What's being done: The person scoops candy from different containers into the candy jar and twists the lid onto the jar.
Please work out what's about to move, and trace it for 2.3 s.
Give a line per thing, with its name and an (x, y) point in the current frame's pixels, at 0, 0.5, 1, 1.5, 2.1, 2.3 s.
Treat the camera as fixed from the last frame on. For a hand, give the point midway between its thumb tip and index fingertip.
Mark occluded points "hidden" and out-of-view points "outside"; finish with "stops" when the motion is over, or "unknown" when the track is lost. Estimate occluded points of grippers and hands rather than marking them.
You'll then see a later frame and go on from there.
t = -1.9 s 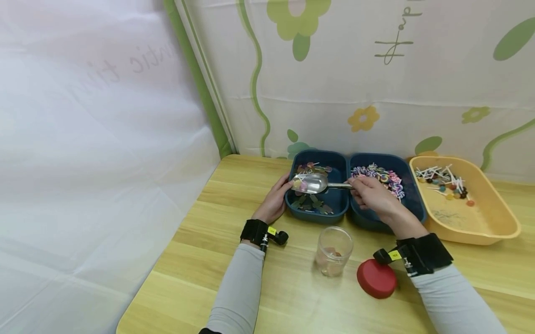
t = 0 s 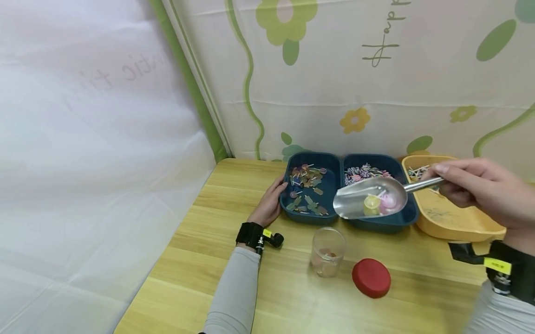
metal scoop: (381, 198) (384, 217) (384, 220) (380, 211) (355, 192) (343, 183)
right hand: (435, 178) (438, 190) (434, 192) (433, 187) (405, 177) (390, 176)

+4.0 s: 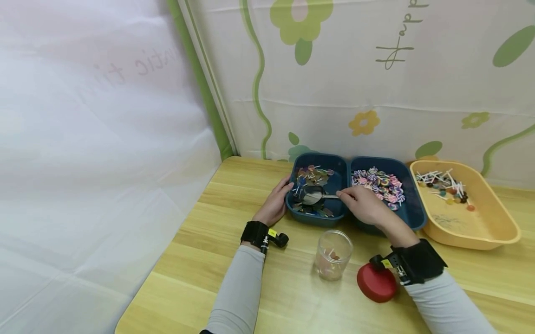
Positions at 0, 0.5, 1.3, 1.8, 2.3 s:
right hand: (346, 202) (348, 198) (338, 190) (347, 196) (356, 189)

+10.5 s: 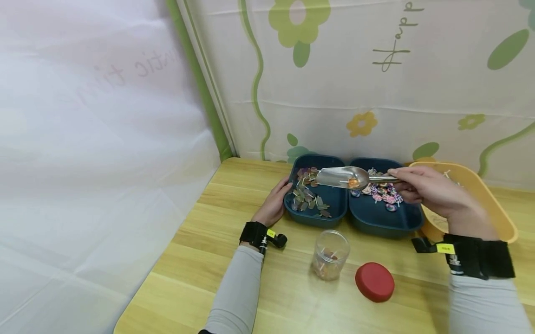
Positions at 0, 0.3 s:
metal scoop: (350, 178) (362, 186)
right hand: (396, 180) (417, 185)

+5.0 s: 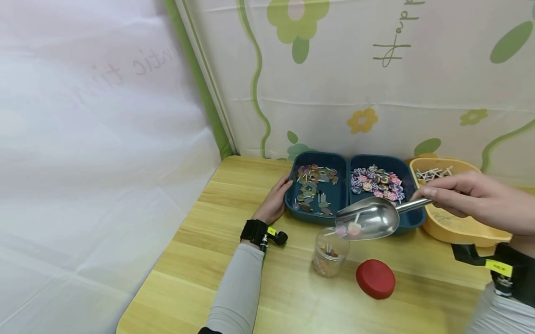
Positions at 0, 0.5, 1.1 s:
metal scoop: (376, 218) (353, 200) (310, 201)
right hand: (425, 198) (398, 192) (342, 202)

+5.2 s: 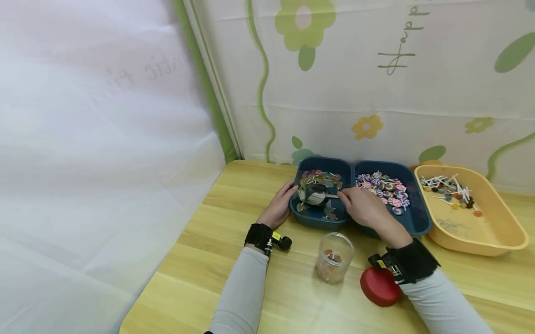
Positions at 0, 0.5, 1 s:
right hand: (343, 202) (355, 200) (357, 198)

